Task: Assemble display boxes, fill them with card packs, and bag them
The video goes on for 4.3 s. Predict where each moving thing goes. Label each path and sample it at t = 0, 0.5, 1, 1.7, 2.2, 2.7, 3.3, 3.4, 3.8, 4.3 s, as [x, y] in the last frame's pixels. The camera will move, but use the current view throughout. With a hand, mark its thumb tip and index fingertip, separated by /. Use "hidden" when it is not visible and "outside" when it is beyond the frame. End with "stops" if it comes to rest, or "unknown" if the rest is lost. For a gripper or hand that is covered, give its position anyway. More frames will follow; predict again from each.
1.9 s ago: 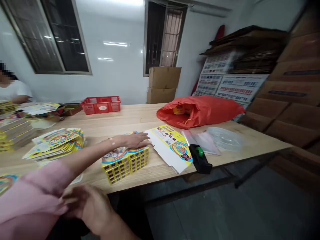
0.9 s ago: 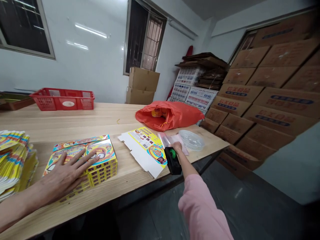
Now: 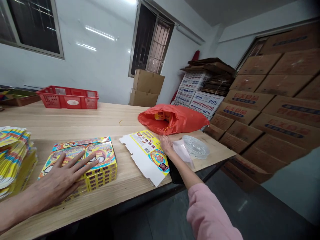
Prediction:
clear plastic bag: [173, 143] [170, 140] [167, 137] [120, 121] outside hidden outside hidden outside hidden
left hand: [83, 175]/[98, 165] [81, 176]/[98, 165] [80, 176]/[99, 165] [73, 164]/[74, 138] outside unknown

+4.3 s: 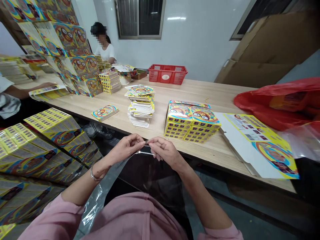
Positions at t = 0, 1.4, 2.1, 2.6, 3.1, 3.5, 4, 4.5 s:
clear plastic bag: [153, 175] [155, 186] [155, 180] [155, 183] [152, 179] [151, 183] [151, 182] [151, 180]
left hand: [147, 143]/[145, 145] [146, 155]/[146, 160] [152, 151]/[151, 143] [152, 152]/[147, 152] [148, 146]/[145, 153] [150, 154]/[148, 157] [146, 147]/[147, 146] [149, 146]/[149, 153]
right hand: [149, 143]/[147, 144] [151, 149]/[152, 156] [153, 149]/[152, 152] [152, 150]/[153, 150] [149, 150]/[148, 147] [151, 153]/[147, 147] [151, 151]/[150, 152] [150, 150]/[151, 151]

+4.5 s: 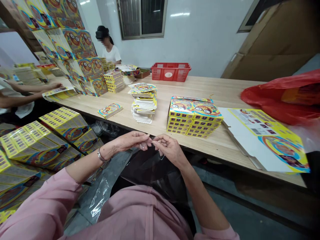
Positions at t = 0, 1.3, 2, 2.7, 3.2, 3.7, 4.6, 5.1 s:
clear plastic bag: [153, 169] [155, 171] [158, 171] [153, 173] [157, 169] [169, 160] [194, 121] [192, 108]
left hand: [150, 138]/[151, 145] [155, 148]/[152, 146] [144, 139]/[140, 142] [153, 148]/[150, 147] [138, 141]/[136, 143] unknown
right hand: [152, 141]/[153, 143] [155, 144]/[156, 145] [159, 143]/[161, 144] [152, 145]/[153, 148] [162, 141]/[164, 143] [198, 128]/[200, 131] [226, 97]/[224, 102] [216, 87]/[215, 92]

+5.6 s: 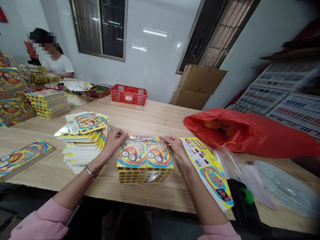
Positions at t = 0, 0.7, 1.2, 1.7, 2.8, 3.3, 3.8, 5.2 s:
yellow display box filled with card packs: [145, 159] [145, 159] [145, 159] [145, 159] [140, 169] [139, 167] stops
clear plastic bag: [145, 161] [146, 165] [146, 165] [145, 162] [140, 172] [138, 171] [137, 169] [136, 168]
left hand: [128, 133]/[124, 138] [128, 135]/[124, 139] [129, 136]/[123, 138] [136, 139]/[140, 135] [124, 156]/[131, 160] unknown
right hand: [162, 137]/[164, 141] [160, 137]/[164, 141] [160, 140]/[164, 141] [162, 137]/[162, 135] [170, 160]/[154, 158] unknown

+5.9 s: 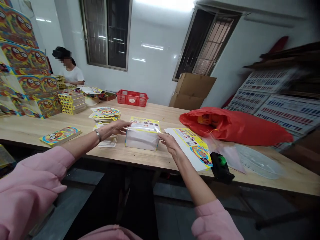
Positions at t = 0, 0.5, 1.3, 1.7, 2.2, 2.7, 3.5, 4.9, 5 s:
left hand: [135, 123]/[132, 125] [154, 146]/[157, 139] [158, 131]/[155, 134] [155, 133]/[154, 137] [156, 135]/[155, 138] [155, 135]/[154, 138] [157, 135]/[155, 137] stops
right hand: [158, 133]/[159, 137] [160, 137]/[159, 142] [160, 133]/[158, 135] [160, 133]/[160, 134] [157, 134]/[155, 136] [158, 136]/[156, 137] [160, 138]/[157, 140] [157, 142]/[156, 143] [155, 148]/[154, 149]

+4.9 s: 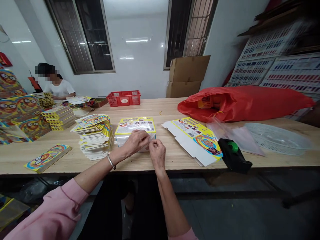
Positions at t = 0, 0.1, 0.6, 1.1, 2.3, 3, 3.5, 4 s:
clear plastic bag: [136, 135] [136, 137] [135, 139] [135, 139] [134, 138] [132, 140] [134, 139] [136, 138]
left hand: [148, 138]/[147, 142] [148, 136]/[148, 140] [149, 131]/[147, 136] [148, 130]/[146, 135] [147, 138]/[148, 142] [110, 136]/[109, 138] [117, 140]/[117, 146] [122, 143]/[121, 147]
right hand: [151, 144]/[150, 146] [150, 152]/[149, 154] [173, 205]/[172, 199] [139, 155]/[135, 158] [168, 208]/[172, 198] [148, 140]/[153, 147] [149, 142]/[152, 147] [150, 142]/[153, 148]

